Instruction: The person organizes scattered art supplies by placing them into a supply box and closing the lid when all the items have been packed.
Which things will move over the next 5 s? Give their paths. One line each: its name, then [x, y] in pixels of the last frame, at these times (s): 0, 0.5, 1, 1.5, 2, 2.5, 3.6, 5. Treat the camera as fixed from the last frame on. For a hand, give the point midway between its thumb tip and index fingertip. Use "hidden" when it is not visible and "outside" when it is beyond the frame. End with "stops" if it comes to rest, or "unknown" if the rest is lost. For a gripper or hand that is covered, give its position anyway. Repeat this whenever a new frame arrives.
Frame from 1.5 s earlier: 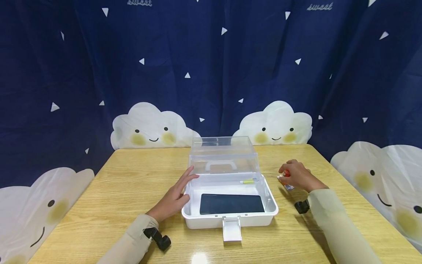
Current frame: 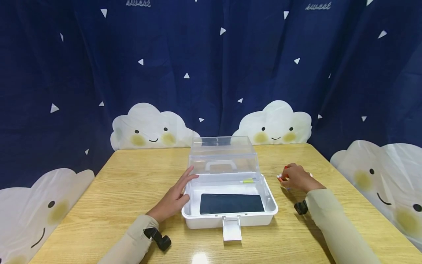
orange paintbrush with white tip: [284, 183] [282, 182] [281, 182] [281, 181] [281, 182] [281, 182] [278, 176] [269, 169]
right hand: [283, 182] [284, 184] [284, 185] [283, 184] [284, 184] [284, 184] [280, 178] [272, 171]

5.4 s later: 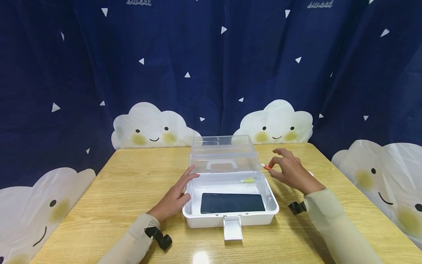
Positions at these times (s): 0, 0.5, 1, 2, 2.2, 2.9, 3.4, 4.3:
orange paintbrush with white tip: [268, 168] [263, 170] [259, 172] [257, 174] [256, 175] [253, 173] [251, 175] [250, 176]
right hand: [270, 170] [266, 172] [262, 173] [261, 173] [261, 173] [256, 173] stops

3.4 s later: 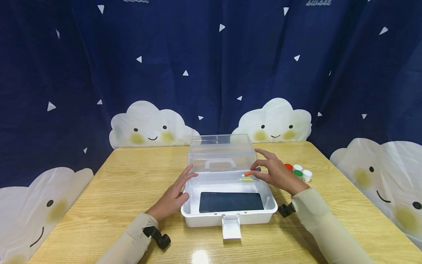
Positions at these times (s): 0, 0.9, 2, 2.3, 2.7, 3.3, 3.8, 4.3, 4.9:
right hand: [253, 174] [252, 173] [263, 169] [266, 169] [268, 170] [274, 170] [277, 170] [280, 172] [283, 174]

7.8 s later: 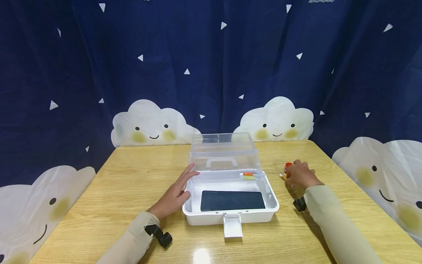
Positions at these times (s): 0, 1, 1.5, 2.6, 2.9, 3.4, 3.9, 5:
amber-yellow paintbrush with white tip: [285, 178] [284, 178] [284, 177] [282, 169] [280, 169] [277, 163] [272, 155] [274, 153]
right hand: [287, 181] [289, 181] [289, 182] [286, 173] [285, 172] [281, 167] [276, 158] [277, 156]

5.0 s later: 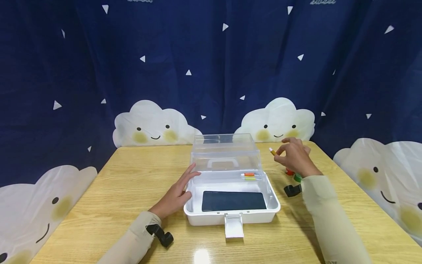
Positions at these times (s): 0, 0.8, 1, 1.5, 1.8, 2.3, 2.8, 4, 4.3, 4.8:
amber-yellow paintbrush with white tip: [275, 154] [266, 156] [262, 156] [256, 158] [252, 161] [250, 163] [250, 166] [248, 168] stops
right hand: [278, 157] [269, 159] [266, 159] [259, 160] [255, 163] [253, 166] [253, 167] [252, 170] stops

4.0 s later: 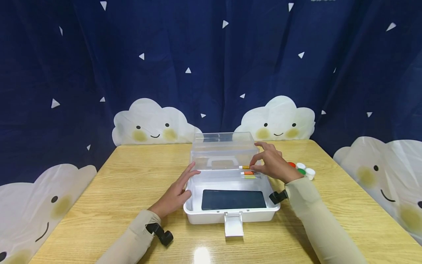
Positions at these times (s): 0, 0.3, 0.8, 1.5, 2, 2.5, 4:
right hand: [252, 169] [252, 169] [252, 170] [252, 172] [252, 172] [252, 172] [271, 158]

